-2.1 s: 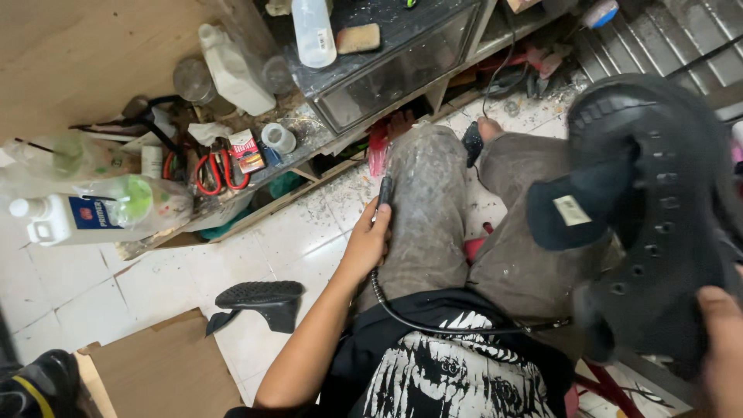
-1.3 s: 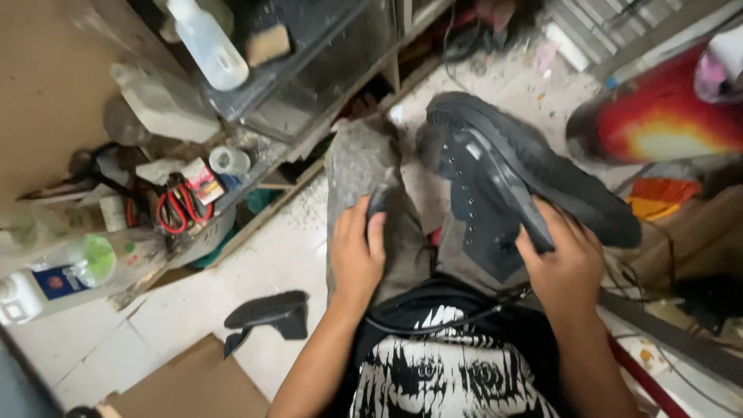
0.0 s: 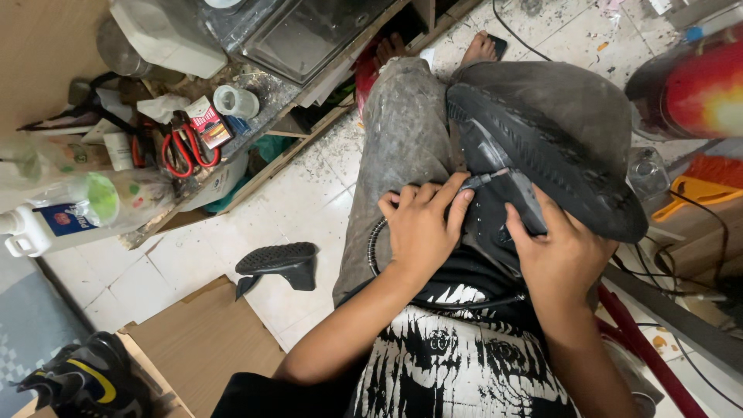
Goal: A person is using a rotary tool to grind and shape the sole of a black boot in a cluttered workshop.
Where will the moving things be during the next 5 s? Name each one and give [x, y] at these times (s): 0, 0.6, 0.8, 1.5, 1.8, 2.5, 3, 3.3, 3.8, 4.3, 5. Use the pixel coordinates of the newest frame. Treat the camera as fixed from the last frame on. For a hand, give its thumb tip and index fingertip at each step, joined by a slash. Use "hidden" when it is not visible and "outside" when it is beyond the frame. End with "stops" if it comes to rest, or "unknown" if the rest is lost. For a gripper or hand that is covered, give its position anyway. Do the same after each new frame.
flexible-shaft rotary tool: [457, 188] [463, 189] [462, 186] [461, 185] [464, 186] [466, 186] [470, 187] [471, 190] stops
left hand: [470, 193]/[465, 176] [473, 195]/[470, 178] [473, 193]/[470, 175] [472, 192]/[468, 175] [474, 194]/[471, 177] [475, 195]/[471, 177] [478, 198]/[474, 179] [479, 199]/[477, 182] stops

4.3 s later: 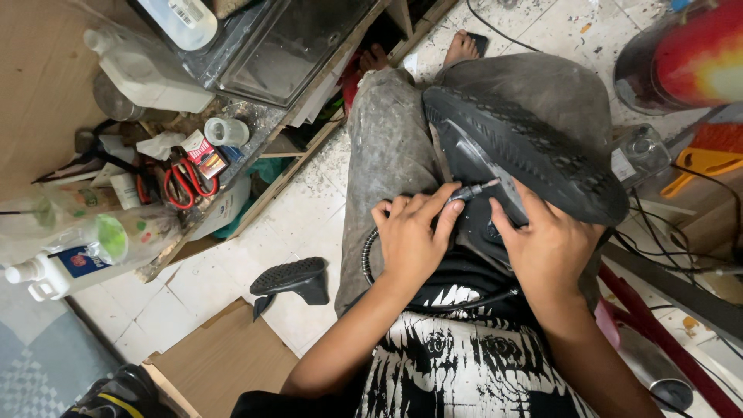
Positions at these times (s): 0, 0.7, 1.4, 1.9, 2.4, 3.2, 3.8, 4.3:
flexible-shaft rotary tool: [450, 196] [452, 196] [452, 196] [454, 201] [437, 183] stops
left hand: [459, 204]/[458, 186] [458, 204]/[457, 186] [458, 206]/[458, 186] [461, 210]/[459, 188] [444, 191]/[443, 173] [452, 189]/[447, 173] stops

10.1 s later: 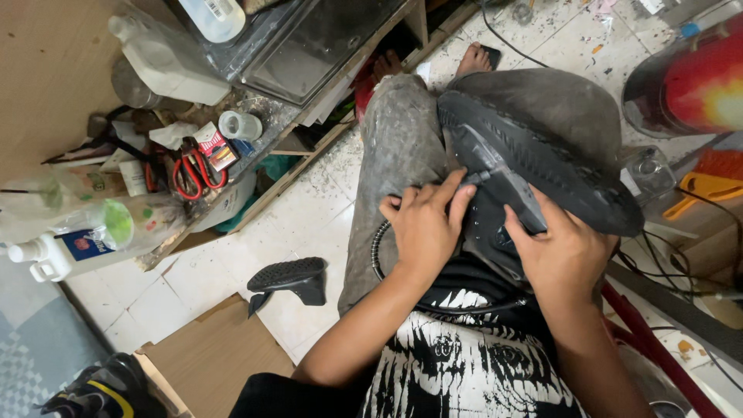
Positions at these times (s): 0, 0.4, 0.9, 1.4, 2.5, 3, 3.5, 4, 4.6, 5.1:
left hand: [471, 191]/[463, 174] [468, 188]/[458, 167] [472, 190]/[462, 169] [471, 188]/[456, 164] [478, 193]/[467, 168] [478, 196]/[469, 171] [476, 195]/[467, 172] [469, 187]/[456, 162] stops

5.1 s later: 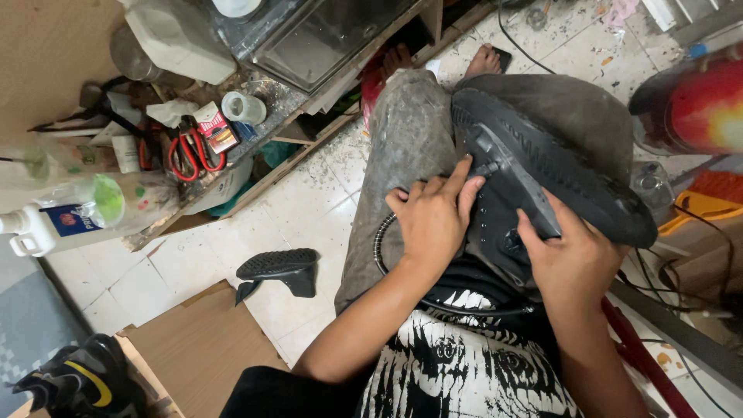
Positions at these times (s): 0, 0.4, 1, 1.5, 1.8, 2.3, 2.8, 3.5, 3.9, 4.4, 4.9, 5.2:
flexible-shaft rotary tool: [468, 176] [465, 175] [466, 174] [466, 174] [464, 175] [454, 171] [460, 167] [459, 164] [463, 171] stops
left hand: [480, 182]/[467, 160] [477, 178]/[462, 157] [478, 179]/[464, 158] [478, 180]/[464, 159] [475, 181]/[463, 158] [463, 178]/[454, 159] [474, 173]/[458, 156] [470, 169]/[455, 153] [477, 177]/[461, 159] stops

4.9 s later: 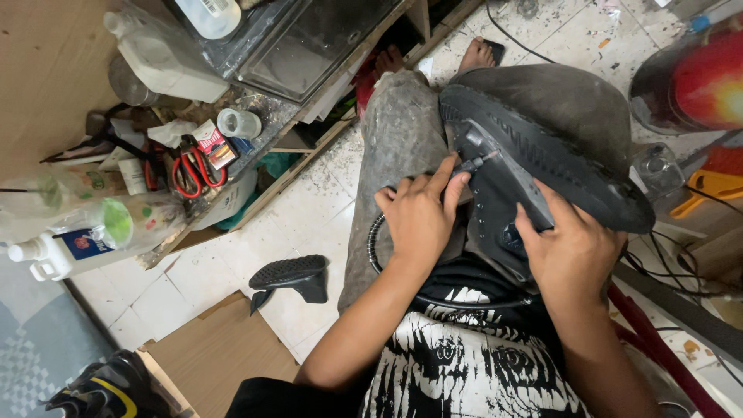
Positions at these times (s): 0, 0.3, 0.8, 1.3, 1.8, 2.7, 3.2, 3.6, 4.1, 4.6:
left hand: [466, 179]/[452, 157] [466, 178]/[451, 155] [468, 182]/[455, 160] [466, 176]/[452, 154] [468, 180]/[455, 159] [469, 177]/[456, 157] [467, 174]/[451, 154] [466, 174]/[451, 155] [461, 170]/[446, 154] [456, 165]/[440, 148]

